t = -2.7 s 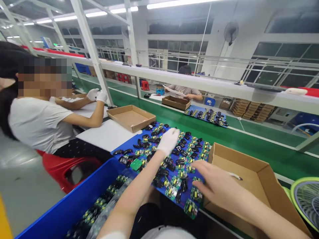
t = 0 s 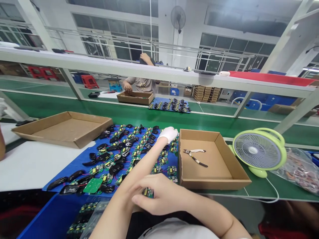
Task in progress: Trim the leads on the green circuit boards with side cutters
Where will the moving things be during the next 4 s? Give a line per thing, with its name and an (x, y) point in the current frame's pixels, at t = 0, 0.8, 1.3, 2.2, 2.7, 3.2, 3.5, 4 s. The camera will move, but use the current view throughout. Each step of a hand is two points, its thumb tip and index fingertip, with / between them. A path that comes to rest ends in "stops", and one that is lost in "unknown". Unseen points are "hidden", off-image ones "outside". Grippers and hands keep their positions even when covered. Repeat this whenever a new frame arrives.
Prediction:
side cutters: (194, 156) (194, 156) (194, 156) (196, 157) (203, 151) (198, 149) (192, 150) (143, 139)
left hand: (178, 134)/(174, 132) (184, 132)/(180, 131) (158, 160)/(161, 167) (151, 172)/(154, 178) (159, 166)/(161, 173) unknown
right hand: (133, 200)/(127, 197) (149, 194)/(136, 189) (194, 156)/(193, 151) (195, 161)/(195, 157) (197, 157)/(198, 156) (195, 161)/(197, 156) (194, 160)/(194, 153) (200, 156)/(198, 149)

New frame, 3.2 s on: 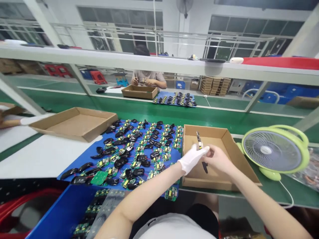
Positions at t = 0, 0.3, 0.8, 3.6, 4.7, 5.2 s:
side cutters: (201, 149) (198, 148) (154, 135) (172, 162) (192, 154) (192, 154)
right hand: (199, 159)/(201, 153) (197, 158)/(199, 150) (205, 155)/(202, 147) (215, 153)/(215, 150) (215, 155)/(211, 151) (214, 155)/(209, 151)

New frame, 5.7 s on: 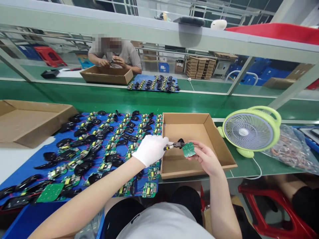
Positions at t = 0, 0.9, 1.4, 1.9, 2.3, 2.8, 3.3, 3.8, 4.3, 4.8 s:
side cutters: (170, 146) (174, 144) (173, 144) (174, 143) (175, 144) (175, 147) (177, 146) stops
left hand: (161, 146)/(163, 146) (167, 143)/(166, 143) (167, 144)/(165, 143) (167, 143)/(167, 143) (169, 143)/(168, 143) (169, 146)/(168, 146) (171, 143)/(169, 146) stops

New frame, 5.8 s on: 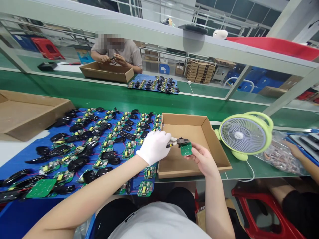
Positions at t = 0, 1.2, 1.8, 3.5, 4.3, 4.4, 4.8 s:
side cutters: (173, 142) (168, 147) (168, 148) (171, 147) (168, 148) stops
left hand: (168, 142)/(166, 142) (161, 147)/(161, 147) (162, 147)/(161, 147) (167, 148)/(163, 147) unknown

